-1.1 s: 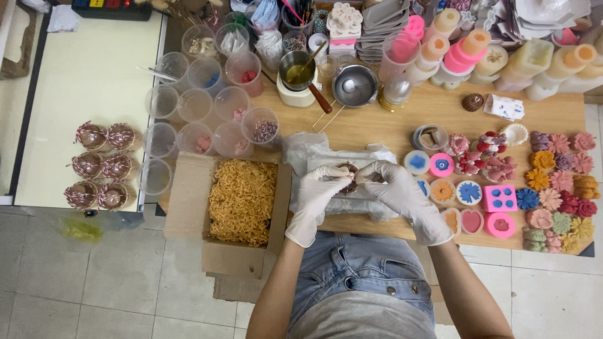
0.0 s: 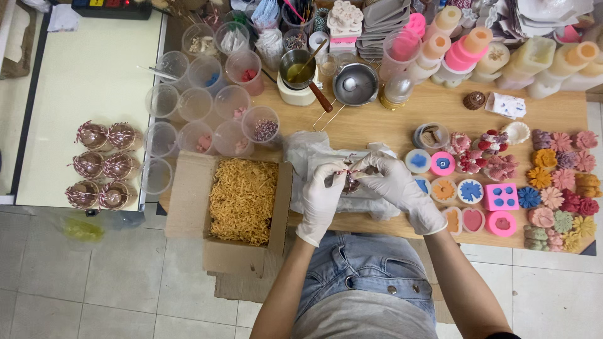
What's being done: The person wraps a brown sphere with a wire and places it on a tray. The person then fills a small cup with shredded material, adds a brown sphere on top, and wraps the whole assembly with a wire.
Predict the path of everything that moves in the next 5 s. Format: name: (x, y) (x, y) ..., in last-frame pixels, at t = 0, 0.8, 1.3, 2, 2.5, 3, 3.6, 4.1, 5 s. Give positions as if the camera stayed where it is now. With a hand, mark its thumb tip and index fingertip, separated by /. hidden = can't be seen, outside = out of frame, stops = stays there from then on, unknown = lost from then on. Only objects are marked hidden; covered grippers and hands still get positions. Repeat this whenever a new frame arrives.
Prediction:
left hand: (344, 174)/(339, 169) (347, 175)/(342, 170) (344, 182)/(340, 181) (342, 195)/(334, 184) (335, 194)/(329, 186) (350, 210)/(328, 180) (355, 192)/(343, 164) (352, 185)/(343, 165) (347, 184)/(347, 174)
right hand: (356, 179)/(356, 174) (360, 177)/(356, 173) (370, 171)/(365, 171) (371, 172)/(368, 170) (372, 175)/(366, 162) (376, 181)/(371, 164) (372, 178)/(371, 167) (360, 177)/(354, 166) (352, 196)/(363, 178)

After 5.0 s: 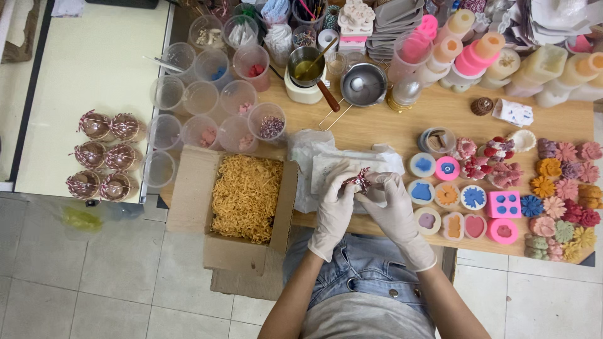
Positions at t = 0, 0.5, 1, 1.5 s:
brown sphere in small cup tied with red-white twine: (355, 184) (356, 183) (350, 188) (214, 210)
left hand: (353, 184)/(354, 174) (355, 183)/(355, 174) (362, 197)/(344, 165) (251, 218)/(201, 179)
right hand: (358, 196)/(370, 179) (360, 198)/(369, 184) (367, 209)/(375, 182) (367, 191)/(376, 164)

